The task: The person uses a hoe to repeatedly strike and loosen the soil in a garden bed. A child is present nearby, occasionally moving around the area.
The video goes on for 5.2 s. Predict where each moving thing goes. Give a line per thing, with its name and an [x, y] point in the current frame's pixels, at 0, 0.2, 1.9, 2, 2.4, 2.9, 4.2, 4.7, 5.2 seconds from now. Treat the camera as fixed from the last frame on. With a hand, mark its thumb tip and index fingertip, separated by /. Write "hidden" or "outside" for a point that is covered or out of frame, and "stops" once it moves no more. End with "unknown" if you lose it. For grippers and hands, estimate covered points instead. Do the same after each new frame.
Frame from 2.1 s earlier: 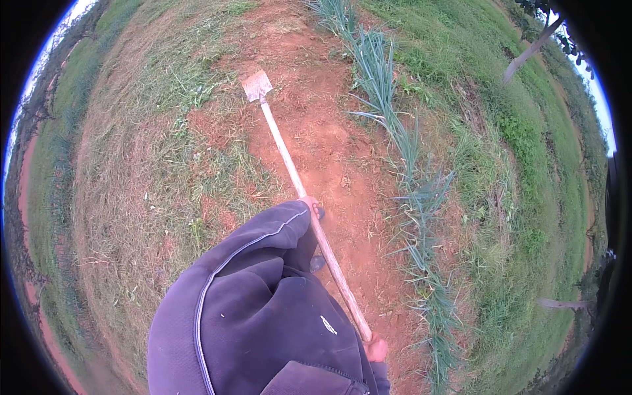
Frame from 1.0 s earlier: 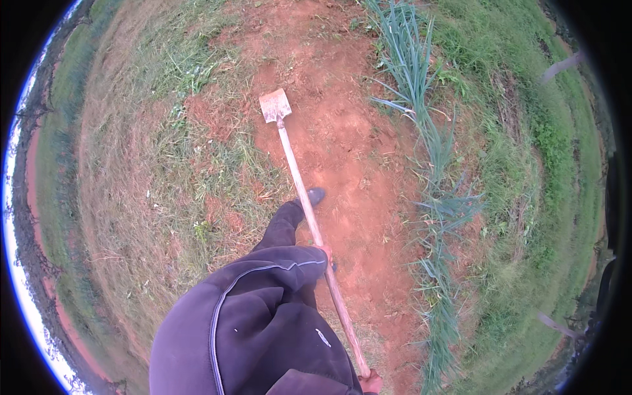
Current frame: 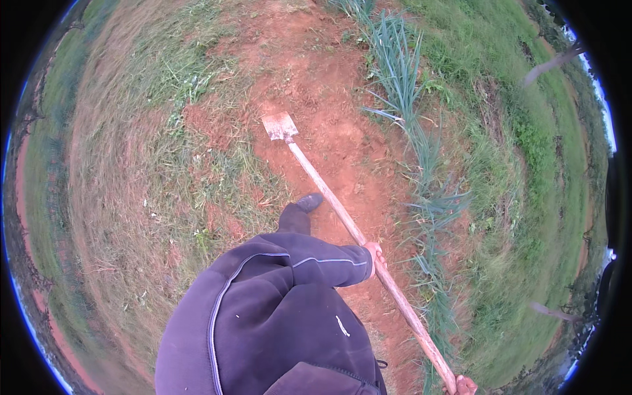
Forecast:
long wooden-handled hoe: [348, 221] [340, 211] [320, 210] [338, 244] [320, 193] [329, 194] [334, 170] [279, 221] [242, 278]
left hand: [380, 247]/[378, 248] [334, 184]/[333, 187] [328, 213]/[334, 220] [351, 260]/[351, 264] [324, 201]/[326, 205] [331, 206]/[331, 212] [327, 170]/[319, 182] [272, 187]/[280, 185] [252, 244]/[261, 249]
right hand: [457, 372]/[454, 372] [421, 320]/[413, 325] [396, 354]/[398, 351] [390, 389]/[396, 385] [359, 346]/[364, 343] [363, 331]/[369, 324] [455, 320]/[451, 303] outside/[353, 386] outside

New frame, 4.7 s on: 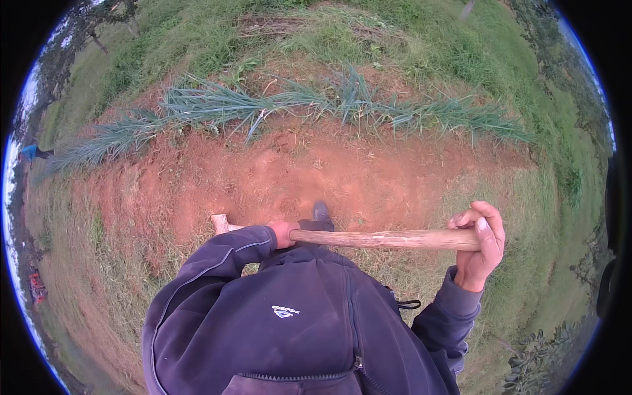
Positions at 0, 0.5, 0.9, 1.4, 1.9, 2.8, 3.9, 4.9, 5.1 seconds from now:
long wooden-handled hoe: [326, 238] [364, 280] [373, 223] [369, 140] [353, 107] [353, 79] [216, 33] [298, 230] [301, 247]
left hand: [298, 241]/[299, 234] [342, 269]/[348, 263] [362, 214]/[368, 206] [291, 136]/[295, 128] [230, 192]/[233, 187] [235, 154]/[236, 153] [181, 148]/[182, 153] [257, 154]/[261, 161] [269, 158]/[272, 166]
right hand: [485, 223]/[479, 202] [518, 388]/[537, 369] [461, 330]/[474, 325] [490, 223]/[507, 214] [512, 182]/[518, 164] [549, 78]/[524, 50] outside [298, 386]/[321, 345] [302, 384]/[321, 351]

